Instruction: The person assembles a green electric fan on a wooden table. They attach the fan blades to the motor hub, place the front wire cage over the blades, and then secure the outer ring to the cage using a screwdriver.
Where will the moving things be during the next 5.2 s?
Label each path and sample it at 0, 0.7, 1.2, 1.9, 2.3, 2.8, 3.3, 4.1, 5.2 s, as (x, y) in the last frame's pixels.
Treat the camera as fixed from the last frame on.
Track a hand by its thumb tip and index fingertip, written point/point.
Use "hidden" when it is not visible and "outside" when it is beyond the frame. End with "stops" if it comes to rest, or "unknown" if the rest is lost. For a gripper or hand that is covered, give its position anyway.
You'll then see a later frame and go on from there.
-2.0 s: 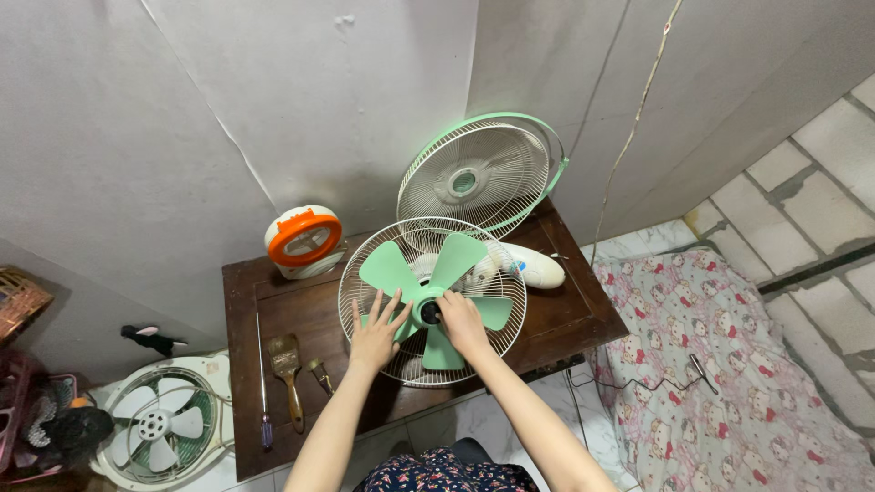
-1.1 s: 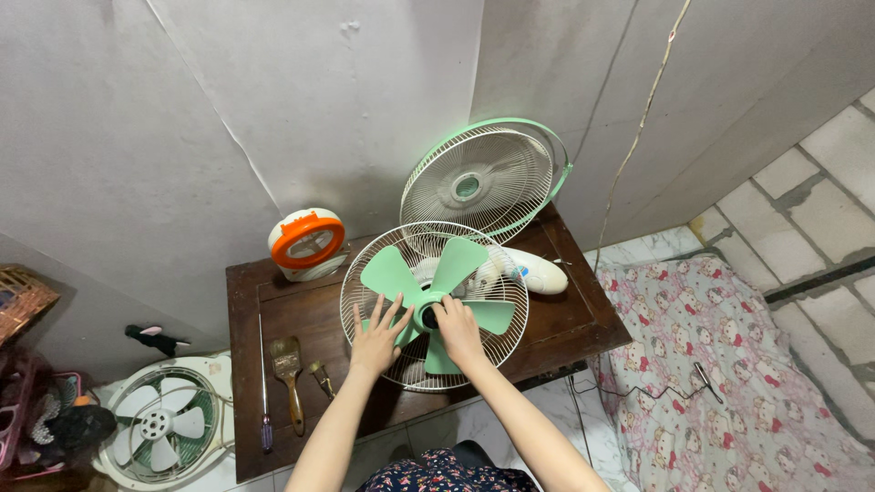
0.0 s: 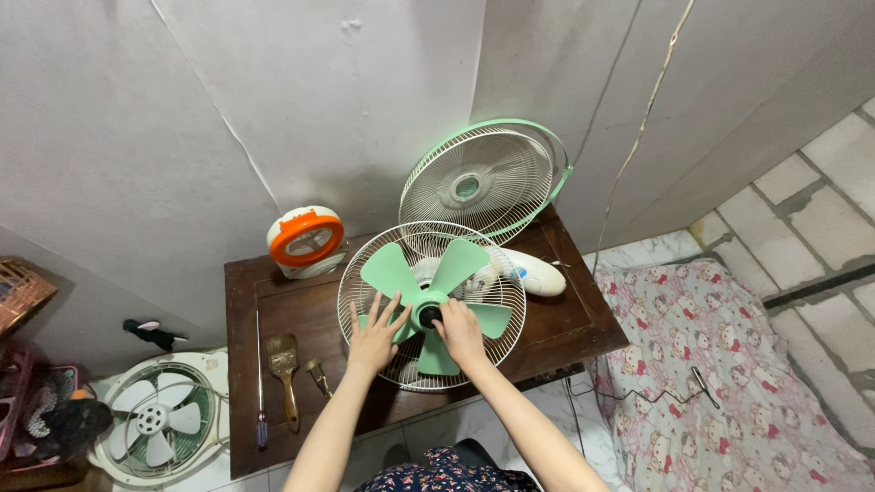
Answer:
left hand: (392, 349)/(412, 304) (391, 348)/(411, 304) (393, 352)/(410, 305) (396, 361)/(419, 315) (392, 364)/(420, 323) (402, 350)/(419, 306) stops
right hand: (435, 323)/(441, 311) (434, 335)/(423, 309) (435, 328)/(428, 306) (447, 338)/(443, 313) (447, 342)/(435, 308) (453, 340)/(442, 306) (454, 340)/(437, 305) (454, 339)/(441, 308) (456, 334)/(447, 306)

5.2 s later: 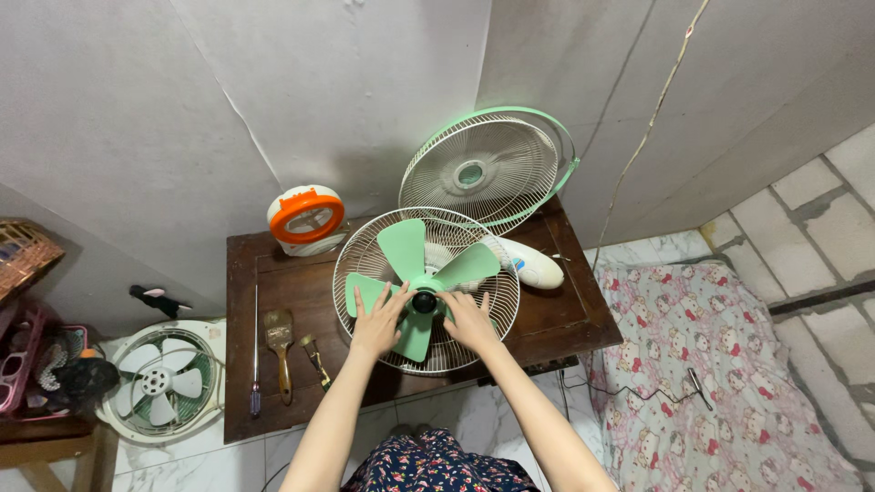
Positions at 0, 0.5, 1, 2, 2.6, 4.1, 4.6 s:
left hand: (394, 334)/(413, 290) (392, 335)/(408, 296) (388, 327)/(407, 282) (412, 318)/(415, 289) (420, 313)/(418, 297) (439, 323)/(424, 289) (440, 332)/(435, 292)
right hand: (446, 322)/(439, 294) (444, 324)/(425, 292) (431, 318)/(435, 291) (448, 297)/(438, 259) (467, 293)/(450, 248) (481, 289)/(472, 237) (471, 289)/(470, 239)

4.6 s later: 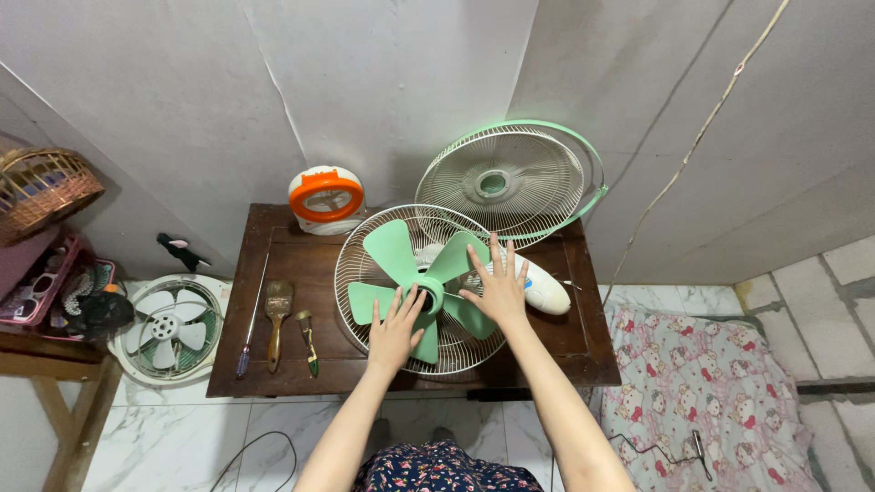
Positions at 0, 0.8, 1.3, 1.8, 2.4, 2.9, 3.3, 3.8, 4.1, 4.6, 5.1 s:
left hand: (421, 332)/(422, 291) (419, 316)/(416, 288) (414, 313)/(424, 292) (428, 301)/(409, 300) (420, 309)/(427, 294) (416, 304)/(400, 285) (424, 311)/(411, 298) (419, 315)/(416, 290) (426, 305)/(407, 299) (414, 310)/(420, 294) (417, 305)/(406, 290)

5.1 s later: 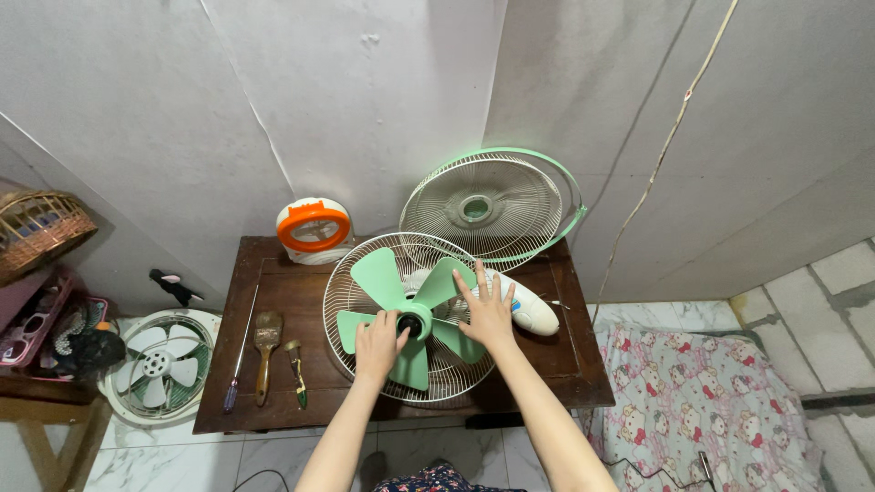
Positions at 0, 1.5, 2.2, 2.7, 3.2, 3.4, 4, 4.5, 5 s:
left hand: (407, 330)/(395, 315) (417, 330)/(398, 322) (415, 320)/(396, 327) (415, 319)/(398, 331) (415, 324)/(398, 335) (412, 330)/(396, 332) (410, 347)/(394, 323) (375, 383)/(350, 354) (307, 400)/(284, 369)
right hand: (461, 327)/(454, 271) (462, 326)/(455, 271) (463, 326)/(456, 278) (462, 320)/(460, 289) (465, 323)/(462, 289) (466, 322)/(459, 283) (461, 334)/(444, 295) (423, 356)/(400, 322) (357, 367)/(338, 336)

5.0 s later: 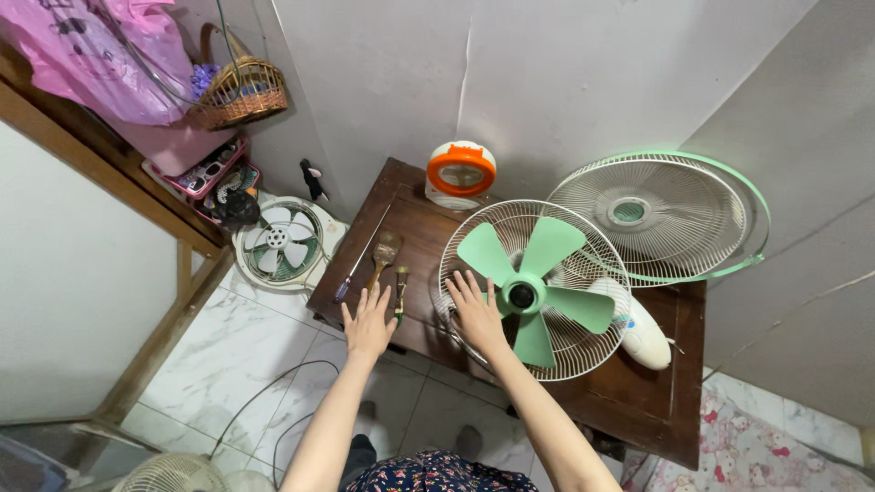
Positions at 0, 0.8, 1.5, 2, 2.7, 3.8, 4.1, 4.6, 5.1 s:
small green-handled brush: (401, 295) (394, 279) (404, 288) (452, 285) (565, 288) (568, 286) (564, 299) stops
left hand: (395, 322)/(387, 286) (339, 302)/(345, 270) (337, 303)/(346, 272) (380, 299)/(395, 266) (483, 313)/(505, 278) (489, 314)/(523, 283) (482, 316)/(515, 279) (479, 315)/(512, 278) (491, 313)/(528, 288)
right hand: (452, 314)/(448, 279) (388, 298)/(390, 274) (396, 305)/(402, 297) (453, 292)/(460, 286) (576, 289)/(578, 287) (577, 285)/(581, 287) (573, 298)/(577, 299) (577, 301)/(581, 302) (572, 296)/(578, 293)

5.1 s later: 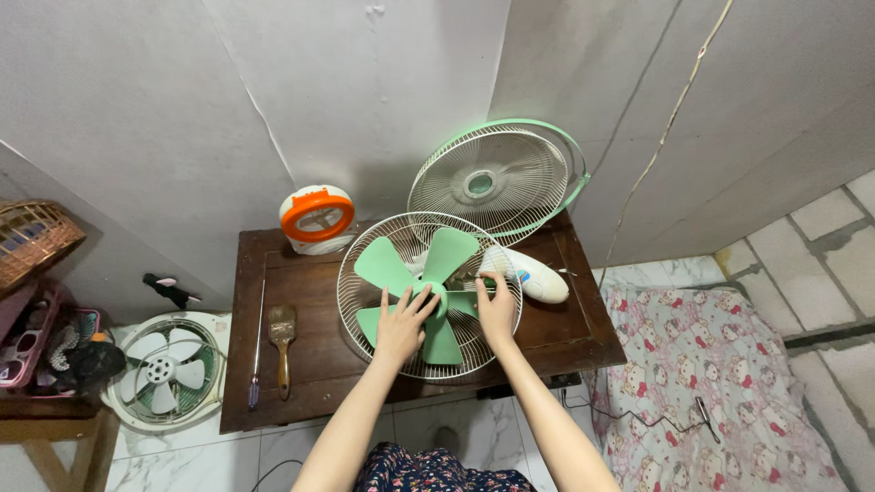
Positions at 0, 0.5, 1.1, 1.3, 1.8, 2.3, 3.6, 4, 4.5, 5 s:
right hand: (477, 280)/(480, 275) (474, 283)/(478, 282) (477, 282)/(480, 279) (463, 293)/(466, 284) (485, 277)/(489, 270) (472, 291)/(474, 285) (489, 275)/(493, 273) (471, 289)/(479, 291) (463, 298)/(470, 293) (463, 294)/(470, 293)

